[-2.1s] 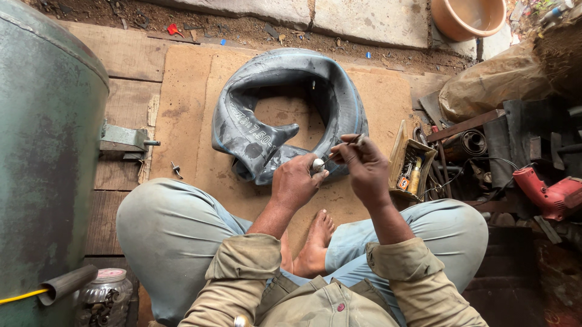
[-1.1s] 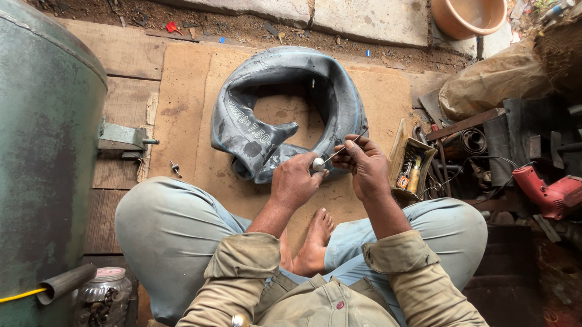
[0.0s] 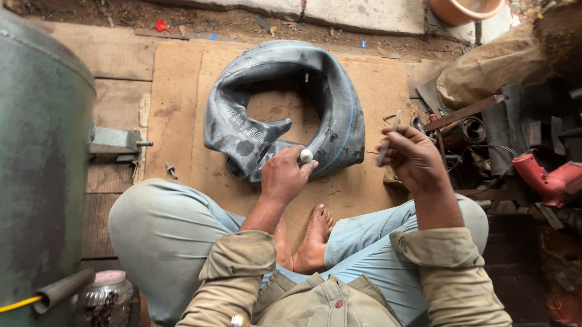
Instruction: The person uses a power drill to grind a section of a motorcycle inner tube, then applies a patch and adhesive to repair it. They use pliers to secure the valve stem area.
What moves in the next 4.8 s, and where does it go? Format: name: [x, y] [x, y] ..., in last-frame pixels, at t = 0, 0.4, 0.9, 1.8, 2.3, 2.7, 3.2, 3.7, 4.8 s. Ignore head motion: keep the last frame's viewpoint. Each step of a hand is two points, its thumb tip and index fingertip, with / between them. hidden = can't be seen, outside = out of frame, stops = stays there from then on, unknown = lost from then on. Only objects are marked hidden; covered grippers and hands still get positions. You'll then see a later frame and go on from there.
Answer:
silver and red glue tube: [306, 157] [313, 161] [309, 158] [299, 156] [304, 157] [306, 134] [278, 125] [270, 129] [272, 129]
left hand: [315, 164]/[305, 154] [321, 168]/[315, 154] [324, 162]/[312, 151] [294, 165]/[303, 148] [306, 163]/[303, 150] [248, 148]/[230, 133] [208, 147]/[210, 145] [216, 142]/[219, 148] [212, 139]/[224, 144]
right hand: [394, 134]/[386, 131] [395, 146]/[398, 148] [379, 150]/[378, 143] [302, 165]/[296, 157] [315, 147]/[303, 163] [311, 124]/[310, 130] [282, 117]/[281, 119] [274, 119]/[275, 122] [275, 118]/[276, 120]

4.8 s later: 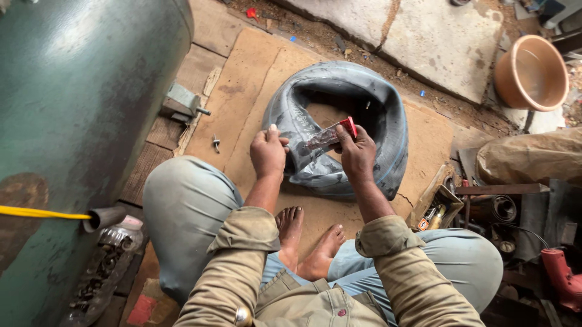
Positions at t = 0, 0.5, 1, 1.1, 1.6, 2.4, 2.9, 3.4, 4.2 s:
left hand: [273, 125]/[280, 134] [277, 125]/[286, 134] [279, 127]/[284, 134] [279, 129]/[284, 132] [285, 129]/[285, 132] [289, 131]/[289, 132] [289, 131]/[290, 133] [295, 134]/[297, 136] [302, 137]/[300, 146]
right hand: [338, 127]/[337, 129] [337, 126]/[334, 128] [342, 127]/[340, 129] [341, 129]/[339, 132] [342, 127]/[339, 129] [351, 132]/[345, 134] [345, 127]/[341, 129] [360, 133]/[348, 136] [351, 134]/[341, 135]

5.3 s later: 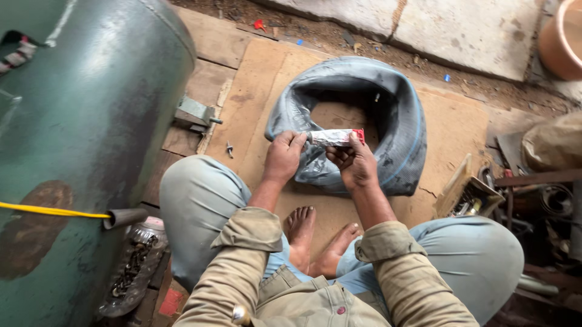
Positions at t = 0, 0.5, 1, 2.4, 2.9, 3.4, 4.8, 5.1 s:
silver and red glue tube: [336, 137] [358, 127] [323, 138] [328, 137] [331, 150] [329, 144] [332, 139] [331, 137]
left hand: [304, 134]/[303, 141] [280, 135]/[285, 147] [295, 142]/[303, 145] [297, 144]/[305, 149] stops
right hand: [357, 133]/[345, 136] [366, 124]/[358, 125] [315, 141]/[322, 139] [324, 142]/[327, 140] [321, 145]/[326, 143] [323, 147]/[327, 145] [326, 141]/[330, 141] [325, 141]/[329, 141]

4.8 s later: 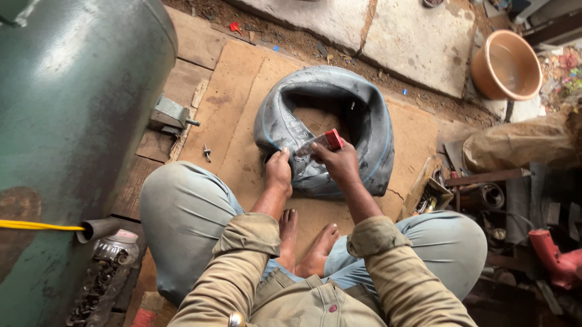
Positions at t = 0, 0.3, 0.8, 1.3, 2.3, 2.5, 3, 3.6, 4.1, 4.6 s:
left hand: [285, 150]/[294, 151] [285, 150]/[294, 153] [292, 160]/[292, 161] stops

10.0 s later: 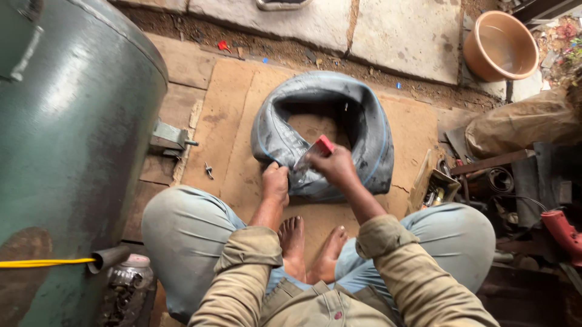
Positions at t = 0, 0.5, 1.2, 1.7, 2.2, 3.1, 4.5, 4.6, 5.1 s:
right hand: [305, 155]/[310, 156] [308, 153]/[314, 156] [311, 152]/[316, 155] [309, 156]/[317, 155] [314, 148]/[317, 147] [315, 148]/[318, 149] [317, 148]/[317, 150] [317, 147]/[317, 150] [306, 148]/[310, 152]

